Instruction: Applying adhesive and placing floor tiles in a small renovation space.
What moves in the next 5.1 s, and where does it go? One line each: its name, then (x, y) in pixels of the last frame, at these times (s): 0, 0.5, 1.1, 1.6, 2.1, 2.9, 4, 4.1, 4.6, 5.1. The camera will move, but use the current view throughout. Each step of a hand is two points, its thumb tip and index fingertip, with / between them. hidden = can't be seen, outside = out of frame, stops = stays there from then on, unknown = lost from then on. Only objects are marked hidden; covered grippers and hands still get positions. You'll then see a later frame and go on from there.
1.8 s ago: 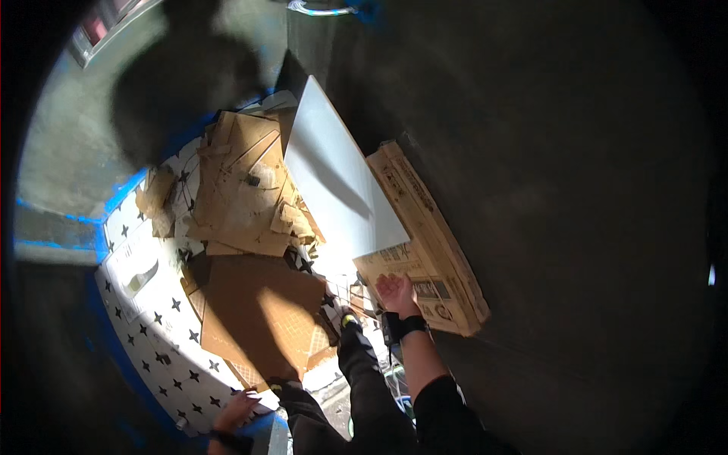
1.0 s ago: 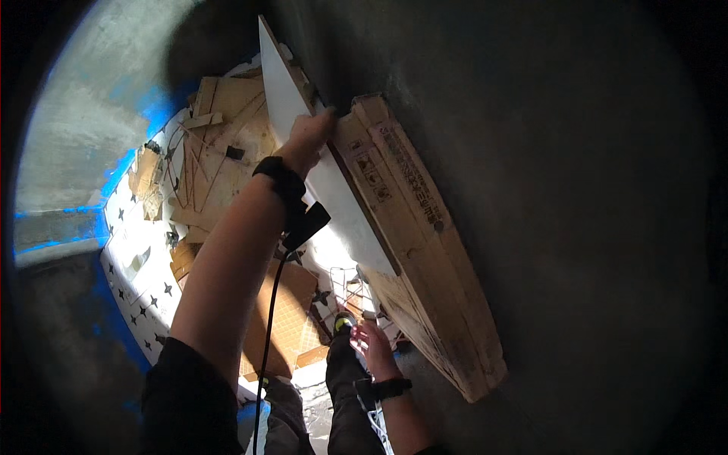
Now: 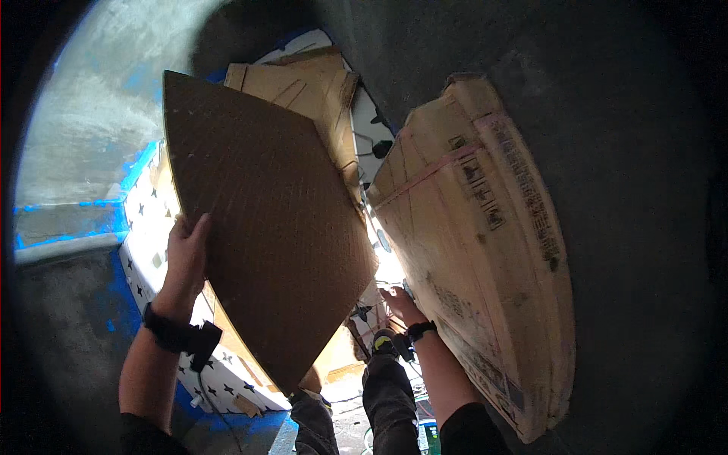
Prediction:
large square ceramic tile, white face and brown gridded back: (271, 222) (266, 238) (261, 242) (288, 253) (228, 295) (302, 293) (303, 300) (304, 298) (302, 298) (290, 299)
left hand: (207, 215)/(209, 210) (180, 254)/(185, 249) (183, 258)/(182, 251) (217, 354)/(213, 357) (214, 383)/(214, 386) (220, 381)/(219, 380) (242, 349)/(244, 344) (244, 345)/(246, 340) (243, 343)/(246, 340) (237, 342)/(238, 343)
right hand: (380, 290)/(390, 288) (388, 255)/(396, 257) (371, 261)/(361, 264) (400, 305)/(396, 309) unknown

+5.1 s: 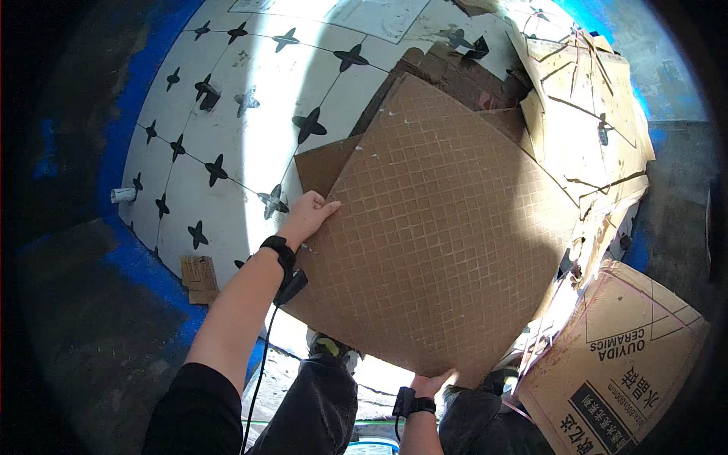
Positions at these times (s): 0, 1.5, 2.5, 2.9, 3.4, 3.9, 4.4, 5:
left hand: (337, 205)/(325, 207) (299, 271)/(286, 253) unknown
right hand: (459, 370)/(447, 356) (445, 383)/(426, 384) unknown

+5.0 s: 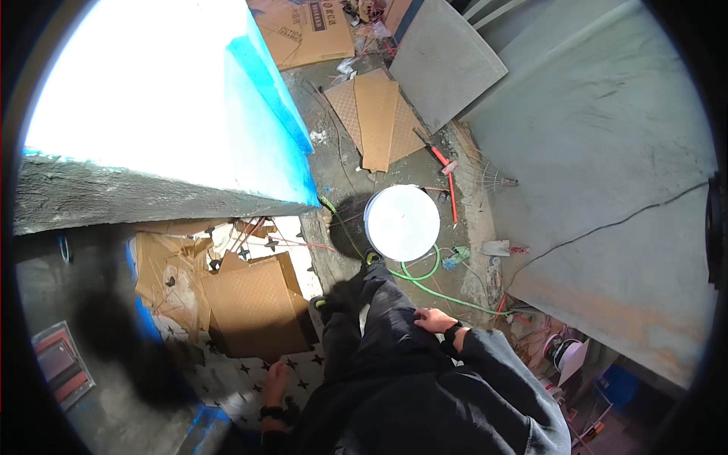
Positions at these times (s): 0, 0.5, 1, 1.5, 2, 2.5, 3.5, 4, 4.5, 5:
clear plastic scoop with yellow label: hidden (407, 225) (407, 233) (407, 234) (405, 235) (379, 238) (263, 275) (264, 266) (254, 267) (237, 266)
left hand: (283, 366)/(280, 363) (324, 372)/(319, 373) (333, 346)/(331, 349) (325, 323)/(325, 324) (368, 273)/(364, 268) (349, 305)/(346, 304) (326, 359)/(330, 358) (315, 310)/(318, 307) (310, 309)/(313, 305) (294, 318)/(295, 314)
right hand: (414, 324)/(415, 315) (417, 257)/(421, 256) (415, 233)/(421, 233) (416, 241)/(419, 243) (414, 246)/(416, 248) (394, 247)/(395, 247) (273, 274)/(275, 272) (268, 264)/(270, 262) (254, 266)/(257, 261) (234, 267)/(231, 260)

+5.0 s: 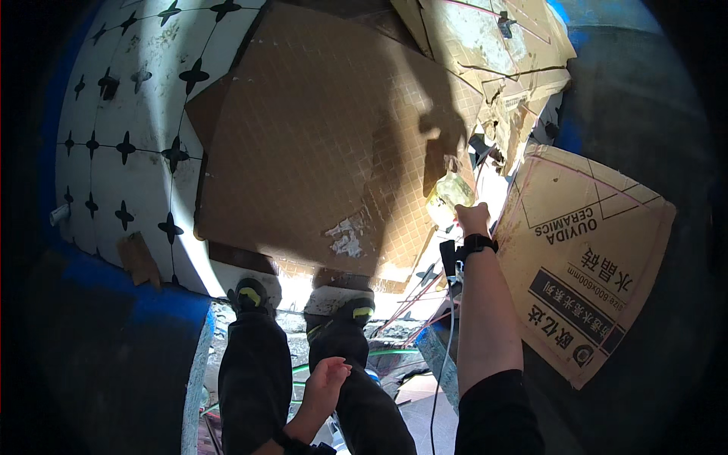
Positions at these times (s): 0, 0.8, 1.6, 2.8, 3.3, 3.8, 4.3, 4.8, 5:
clear plastic scoop with yellow label: (450, 198) (400, 203) (346, 217) (409, 182) (426, 391) outside (363, 449) (365, 445) (368, 441)
left hand: (342, 368)/(343, 360) (331, 368)/(324, 351) (331, 371)/(331, 352) (359, 365)/(350, 350) (343, 400)/(331, 391) (313, 411)/(306, 403) (313, 428)/(306, 420) (316, 427)/(313, 420) (315, 430)/(314, 424)
right hand: (461, 207)/(471, 209) (411, 213)/(429, 202) (338, 233)/(360, 199) (397, 174)/(451, 152) (407, 404)/(462, 386) outside (354, 452)/(377, 449) (356, 448)/(377, 445) (358, 444)/(381, 442)

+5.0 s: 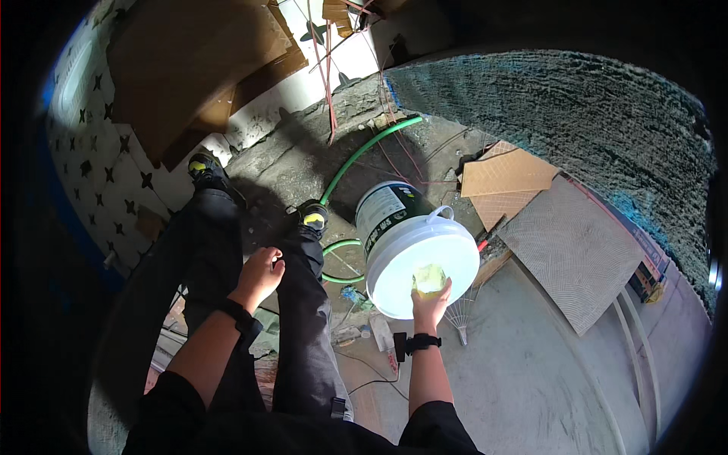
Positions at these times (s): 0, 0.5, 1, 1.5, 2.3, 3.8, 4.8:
clear plastic scoop with yellow label: (429, 281) (432, 275) (429, 265) (443, 274) (342, 169) (152, 77) (244, 30)
left hand: (281, 262)/(277, 254) (281, 269)/(279, 261) (264, 264)/(261, 257) (253, 258)/(251, 252) (219, 266)/(209, 250) (206, 123)/(204, 128) (170, 175)/(182, 184)
right hand: (416, 291)/(451, 278) (417, 283)/(463, 276) (413, 273)/(460, 272) (433, 282)/(474, 290) (328, 202)/(414, 174) (153, 85)/(141, 60) (224, 33)/outside

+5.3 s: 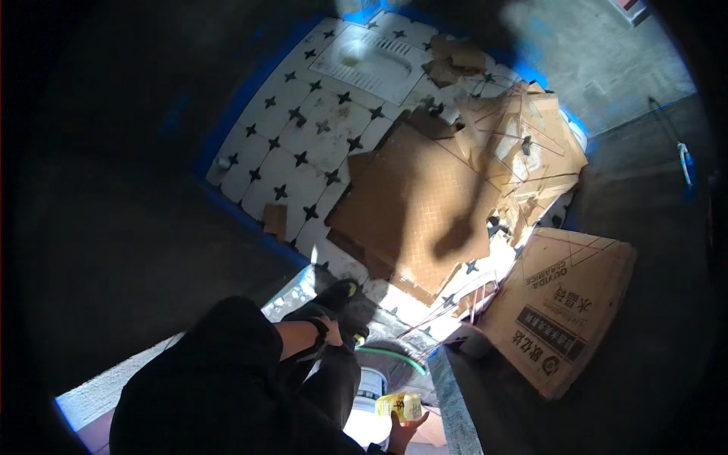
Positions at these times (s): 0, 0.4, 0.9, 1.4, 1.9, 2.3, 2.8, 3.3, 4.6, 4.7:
clear plastic scoop with yellow label: (399, 407) (350, 441) (342, 424) (351, 421) (361, 427) (380, 439) (411, 372) (418, 301) (406, 325) (398, 349)
left hand: (334, 333)/(324, 322) (326, 363)/(310, 339) (286, 369)/(296, 339) (289, 367)/(292, 334) (292, 366)/(294, 334) (291, 357)/(290, 329) (291, 348)/(290, 327) (300, 345)/(296, 328) (308, 343)/(303, 327) (305, 342)/(301, 327)
right hand: (391, 414)/(428, 409) (349, 438)/(370, 450) (332, 423)/(355, 436) (343, 416)/(361, 432) (361, 426)/(361, 444) (376, 437)/outside (400, 373)/(423, 390) (407, 308)/(432, 309) (402, 326)/(432, 327) (392, 352)/(422, 355)

